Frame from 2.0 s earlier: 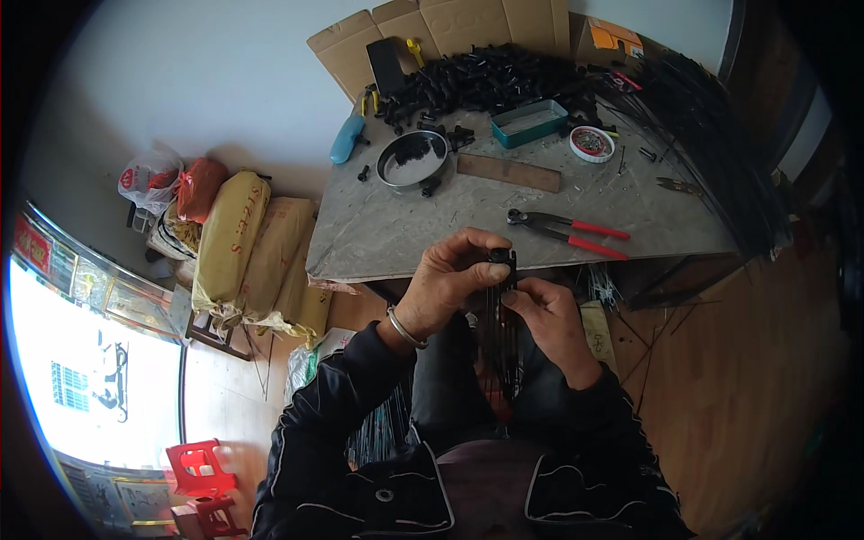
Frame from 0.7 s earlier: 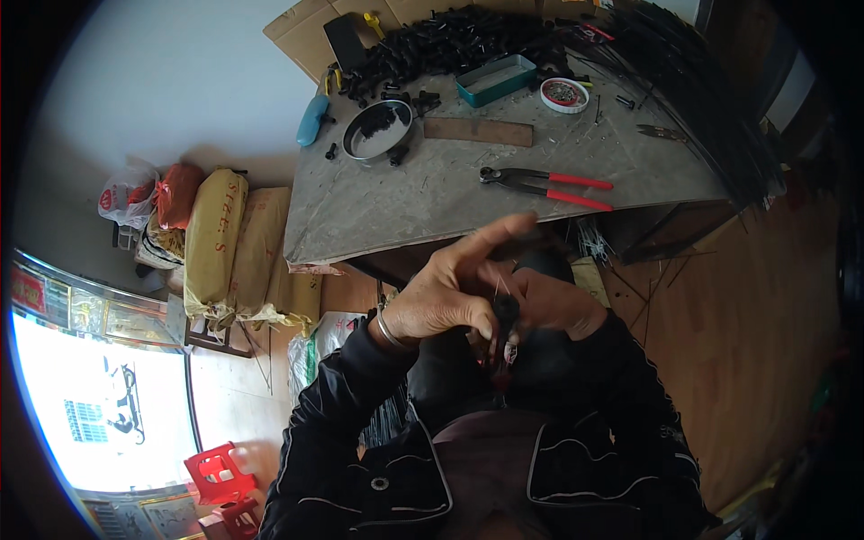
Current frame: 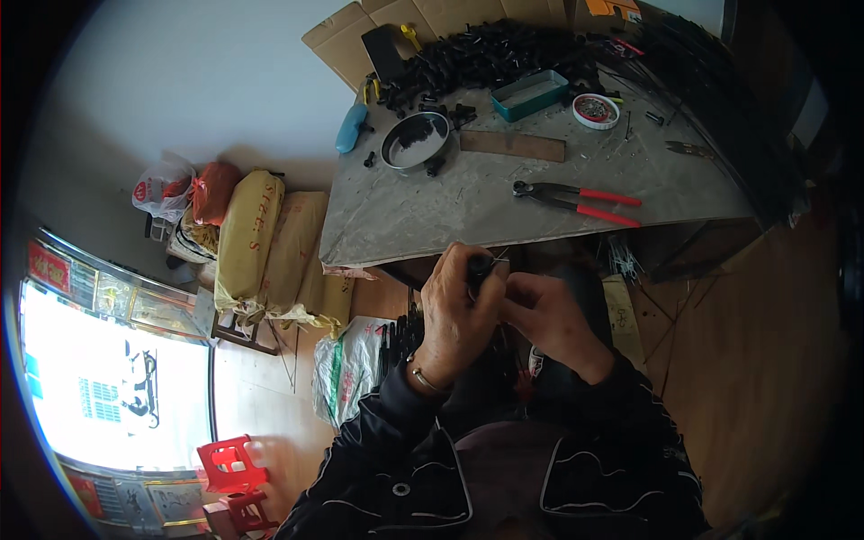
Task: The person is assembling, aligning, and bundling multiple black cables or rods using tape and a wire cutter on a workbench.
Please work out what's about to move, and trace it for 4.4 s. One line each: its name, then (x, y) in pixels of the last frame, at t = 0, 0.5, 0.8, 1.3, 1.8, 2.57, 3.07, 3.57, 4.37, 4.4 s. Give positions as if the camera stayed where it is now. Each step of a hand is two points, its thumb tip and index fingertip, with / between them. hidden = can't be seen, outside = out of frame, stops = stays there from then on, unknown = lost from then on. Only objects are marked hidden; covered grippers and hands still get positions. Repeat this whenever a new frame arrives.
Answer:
black rib bundle with plastic hub: (494, 321) (494, 330) (497, 334) (496, 339) (487, 337) (488, 327) (461, 312) (469, 318) (472, 333) (476, 332)
red-handled wire cutter: (575, 200) (575, 200) (575, 200) (575, 200) (575, 200) (575, 200) (569, 195) (538, 252) (523, 329) (528, 331)
left hand: (498, 268)/(487, 258) (509, 293)/(502, 275) (507, 306)/(507, 292) (450, 287)/(504, 300) (445, 268)/(489, 283) (449, 247)/(491, 282) (420, 230)/(472, 252) (441, 218)/(495, 243) (426, 245)/(479, 269) (425, 249)/(478, 272)
right hand: (491, 305)/(490, 299) (498, 299)/(494, 311) (495, 308)/(489, 316) (502, 303)/(498, 318) (525, 267)/(522, 256) (494, 240)/(502, 252) (583, 206)/(596, 198) (578, 250)/(589, 237) (545, 344)/(547, 336) (542, 353)/(544, 352)

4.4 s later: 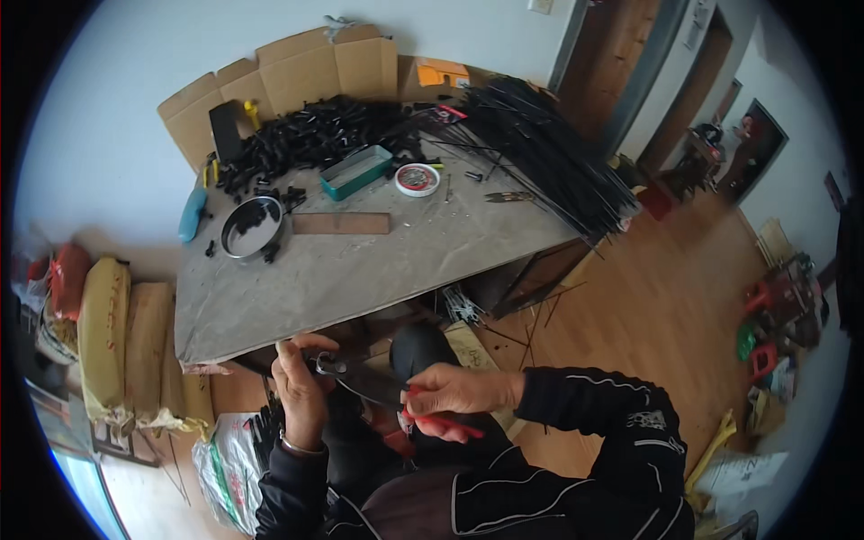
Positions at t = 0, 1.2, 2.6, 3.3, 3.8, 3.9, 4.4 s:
black rib bundle with plastic hub: (344, 405) (347, 402) (346, 380) (339, 378) (331, 383) (332, 391) (320, 413)
red-handled wire cutter: (391, 393) (410, 398) (441, 168) (444, 149) (388, 292) (384, 295) (357, 310)
left hand: (279, 336)/(330, 350) (309, 337)/(353, 357) (310, 320)/(358, 348) (312, 318)/(360, 342) (305, 339)/(329, 312) (307, 350)/(326, 322) (282, 364)/(307, 340)
right hand: (411, 409)/(412, 407) (396, 401)/(398, 415) (436, 186)/(441, 179) (427, 162)/(438, 169) (336, 302)/(348, 319) (326, 316)/(334, 325) (306, 334)/(313, 334)

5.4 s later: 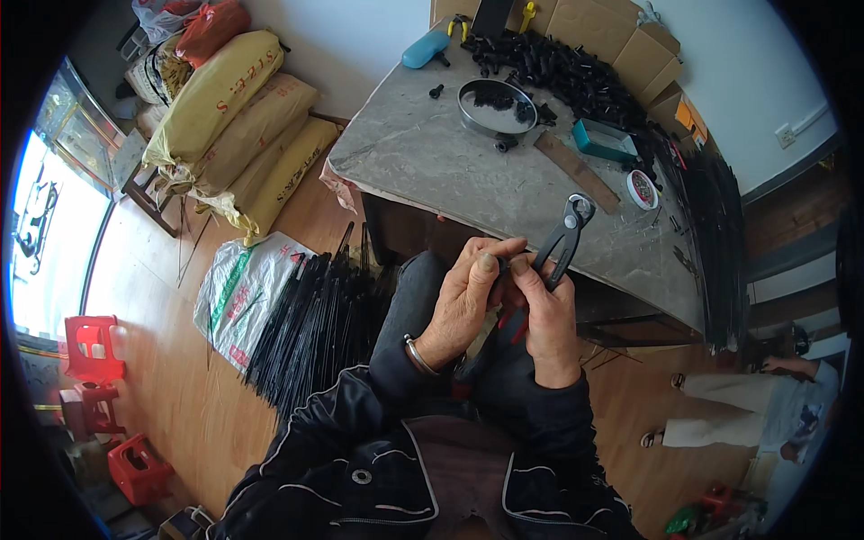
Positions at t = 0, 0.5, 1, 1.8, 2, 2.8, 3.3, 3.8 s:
black rib bundle with plastic hub: (483, 321) (453, 321) (480, 329) (503, 339) (502, 312) (304, 297) hidden hidden
red-handled wire cutter: (551, 262) (521, 297) (541, 357) (576, 352) (556, 306) (631, 247) stops
bunch of loose black ribs: hidden hidden hidden hidden hidden (695, 223) (727, 219) (745, 210)
left hand: (490, 255)/(521, 246) (450, 222)/(487, 259) (494, 242)/(515, 296) (524, 255)/(528, 307) (496, 226)/(521, 262) (318, 283)/(304, 275) (340, 285)/(334, 283) (349, 284)/(349, 281)
right hand: (522, 257)/(507, 271) (496, 314)/(485, 288) (532, 361)/(503, 354) (557, 367)/(543, 362) (542, 321)/(547, 302) (685, 249)/(701, 243) (728, 241)/(734, 243) (748, 229)/(755, 236)

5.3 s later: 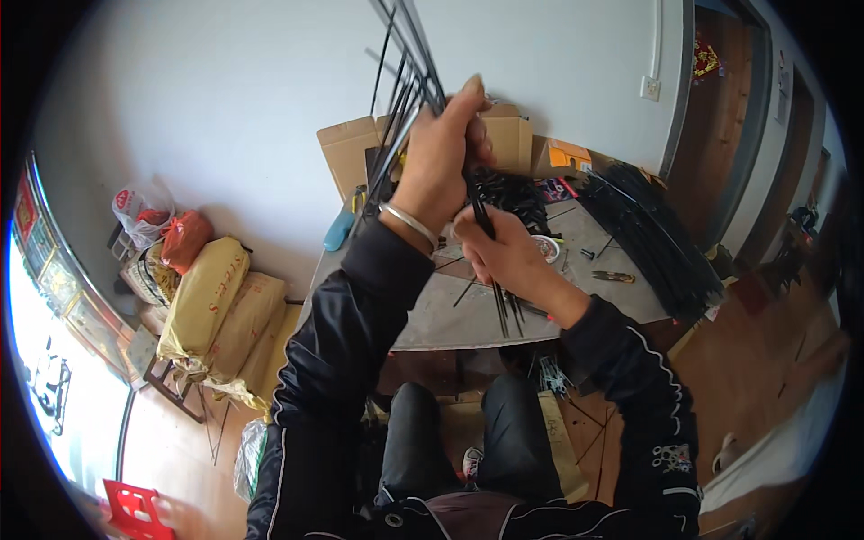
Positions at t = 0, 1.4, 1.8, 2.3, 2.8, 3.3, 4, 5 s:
bunch of loose black ribs: (456, 155) (444, 212) (435, 227) (426, 222) (439, 212) (467, 223) (430, 232) (485, 226)
left hand: (476, 84)/(488, 110) (430, 174)/(447, 176) (426, 190)/(443, 192) (425, 197)/(438, 197) (438, 197)/(453, 194) (445, 206)/(460, 203) (424, 204)/(441, 209) (488, 209)/(497, 220)
right hand: (457, 229)/(463, 237) (511, 254)/(508, 258) (500, 245)/(492, 237) (493, 221)/(495, 218) (445, 193)/(452, 205) (477, 201)/(477, 209) (555, 138)/(552, 148) (497, 224)/(506, 225)

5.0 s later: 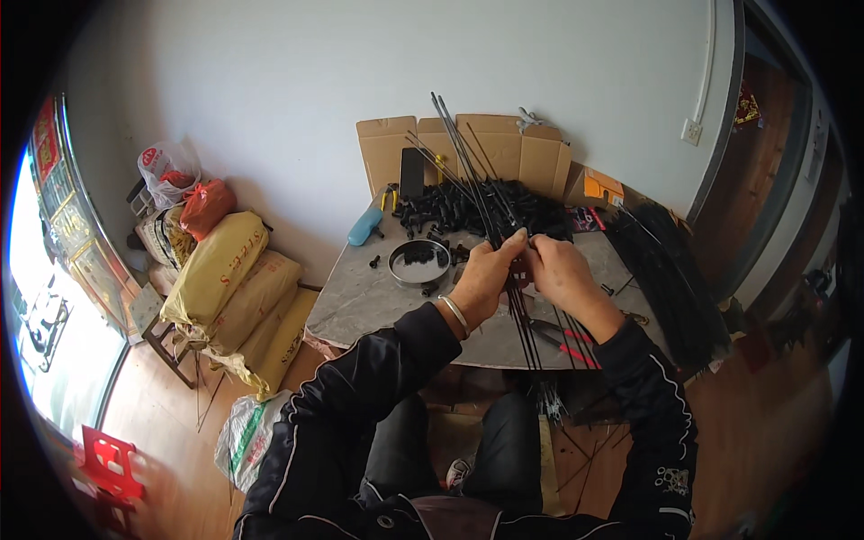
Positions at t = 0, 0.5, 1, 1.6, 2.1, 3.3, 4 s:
bunch of loose black ribs: (510, 250) (502, 251) (505, 252) (496, 234) (496, 257) (476, 331) (509, 313)
single black rib: hidden hidden (540, 278) (641, 262) hidden hidden hidden
left hand: (517, 235)/(523, 248) (507, 224)/(514, 227) (514, 234)/(524, 249) (503, 213)/(516, 208) (506, 252)/(522, 244) (474, 375)/(490, 372) (492, 357)/(507, 359)
right hand: (523, 251)/(531, 253) (528, 291)/(530, 294) (543, 282)/(543, 288) (642, 254)/(640, 259) (634, 275)/(638, 268) (514, 325)/(496, 294) (503, 268)/(500, 246)

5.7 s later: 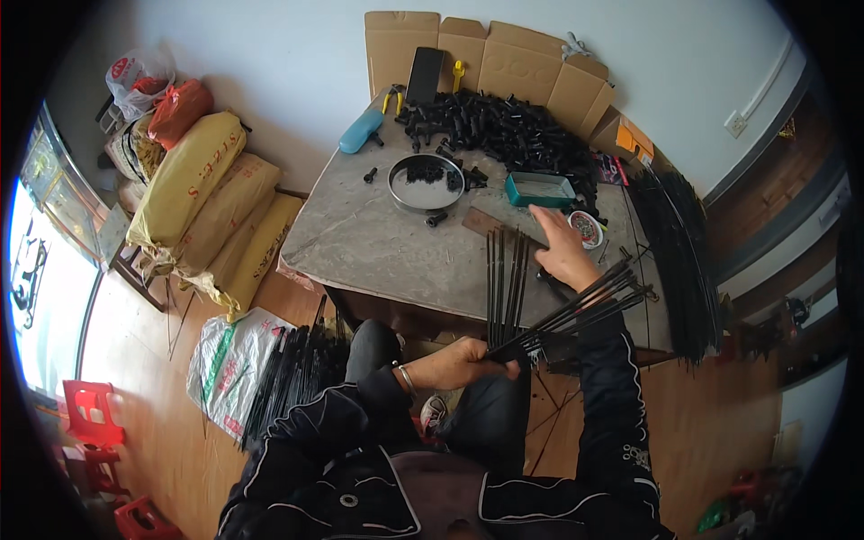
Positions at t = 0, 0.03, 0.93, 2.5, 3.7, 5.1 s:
bunch of loose black ribs: (516, 331) (516, 333) (531, 292) (515, 284) (527, 251) (532, 257)
left hand: (501, 372)/(513, 373) (495, 375)/(506, 375) (526, 341)/(536, 339) (497, 341)/(505, 334) (545, 264)/(553, 238) (550, 255)/(552, 243)
right hand: (540, 248)/(535, 207) (545, 260)/(538, 214) (530, 210)/(528, 193) (527, 268)/(512, 255) (529, 183)/(530, 182) (573, 244)/(576, 234)

